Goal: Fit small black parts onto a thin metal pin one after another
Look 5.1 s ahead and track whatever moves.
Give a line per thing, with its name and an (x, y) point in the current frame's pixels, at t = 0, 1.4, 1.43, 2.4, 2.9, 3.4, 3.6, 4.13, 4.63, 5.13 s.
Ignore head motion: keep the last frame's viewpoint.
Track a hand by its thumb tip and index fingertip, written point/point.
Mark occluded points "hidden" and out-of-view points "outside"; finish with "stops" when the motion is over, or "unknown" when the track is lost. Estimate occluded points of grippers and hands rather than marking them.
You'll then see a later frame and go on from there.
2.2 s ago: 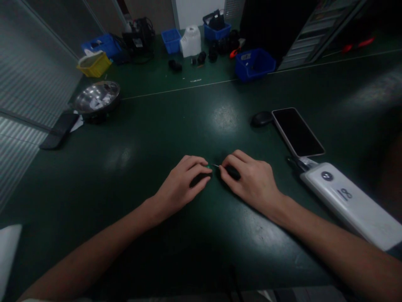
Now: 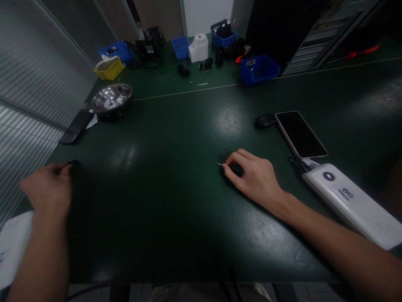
small black plastic part: (72, 164) (145, 152) (171, 156) (211, 169) (208, 169) (205, 170) (205, 174) (185, 163) (77, 162) (72, 163)
left hand: (72, 166)/(67, 167) (139, 160)/(140, 151) (152, 161)/(155, 153) (208, 170)/(215, 168) (208, 172)/(219, 164) (206, 175)/(215, 167) (208, 178)/(216, 173) (178, 169)/(186, 160) (75, 167)/(72, 161) (72, 167)/(71, 161)
right hand: (226, 166)/(228, 167) (226, 166)/(227, 168) (226, 166)/(227, 168) (222, 171)/(222, 173) (224, 168)/(224, 169) stops

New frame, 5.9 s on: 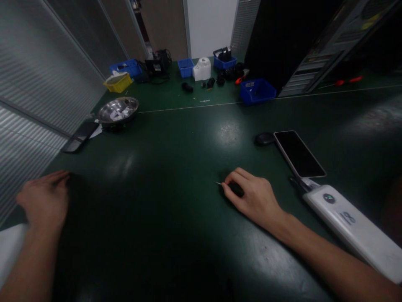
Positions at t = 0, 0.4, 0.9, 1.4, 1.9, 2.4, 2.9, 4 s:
small black plastic part: (69, 174) (68, 174) (68, 175) (68, 176) (140, 163) (208, 180) (208, 181) (212, 187)

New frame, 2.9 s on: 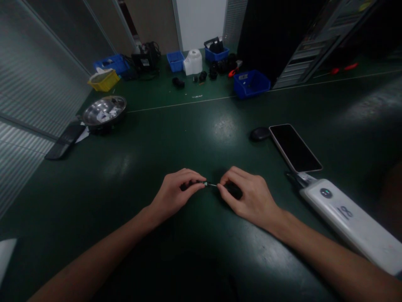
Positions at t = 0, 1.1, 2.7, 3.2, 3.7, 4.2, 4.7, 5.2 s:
black-handled metal pin tool: (229, 189) (228, 191) (235, 181) stops
small black plastic part: (202, 183) (206, 189) (151, 167) (101, 173) (59, 178) (59, 179) (109, 159) (209, 179)
left hand: (203, 187)/(207, 182) (205, 194)/(213, 185) (150, 174)/(153, 162) unknown
right hand: (221, 187)/(222, 188) (219, 189)/(219, 190) (226, 178)/(228, 179) (225, 178)/(227, 179) stops

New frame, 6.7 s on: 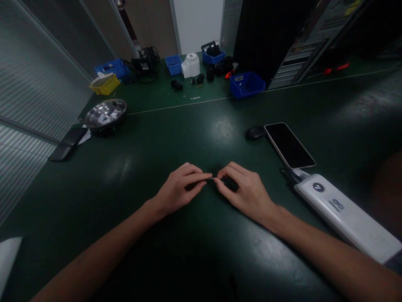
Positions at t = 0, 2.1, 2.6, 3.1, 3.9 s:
black-handled metal pin tool: (227, 182) (229, 178) (228, 178) (228, 182) (224, 190)
small black plastic part: (203, 181) hidden (111, 166) (202, 176) (208, 186)

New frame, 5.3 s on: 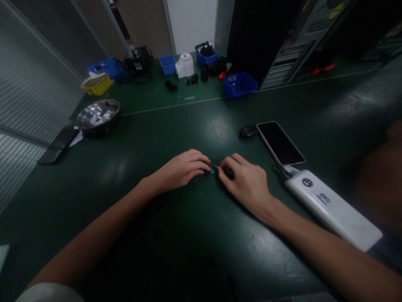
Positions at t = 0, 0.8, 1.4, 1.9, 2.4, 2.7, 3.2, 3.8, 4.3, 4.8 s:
small black plastic part: (206, 171) (77, 178) (60, 183) (59, 182) (57, 184) (56, 184) (124, 169) (200, 174) stops
left hand: (201, 172)/(212, 172) (76, 182)/(79, 177) (57, 188)/(60, 180) (57, 186)/(57, 182) (54, 188)/(54, 184) (55, 188)/(49, 190) (118, 179)/(121, 179) (196, 182)/(197, 187) (195, 185)/(199, 187) (192, 184)/(198, 187)

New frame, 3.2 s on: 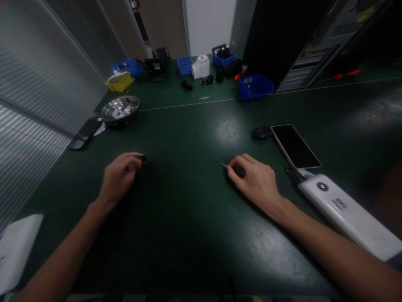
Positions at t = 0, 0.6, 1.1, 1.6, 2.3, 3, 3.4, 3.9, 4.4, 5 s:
black-handled metal pin tool: (237, 170) (237, 171) (237, 170) (237, 171) (232, 176) (232, 176) (230, 179) (234, 175) (238, 170) (238, 169)
small black plastic part: (142, 159) (212, 170) (211, 172) (209, 170) (207, 169) (211, 172) (214, 177) (209, 173) (206, 171) (203, 166)
tiny green circuit board: hidden hidden hidden hidden (207, 170) hidden hidden hidden (214, 158) (214, 158)
left hand: (137, 167)/(139, 167) (208, 177)/(208, 182) (206, 180)/(210, 182) (204, 178)/(209, 181) (209, 176)/(215, 164) (208, 174)/(214, 171) (211, 179)/(218, 175) (209, 177)/(222, 167) (208, 175)/(215, 168) (206, 170)/(212, 165)
right hand: (229, 167)/(231, 168) (229, 167)/(231, 168) (229, 167)/(231, 168) (229, 167)/(231, 168) (224, 174)/(225, 175) (224, 175)/(223, 175) (222, 178)/(221, 178) (225, 173)/(225, 173) (231, 167)/(233, 168) (231, 166)/(233, 167)

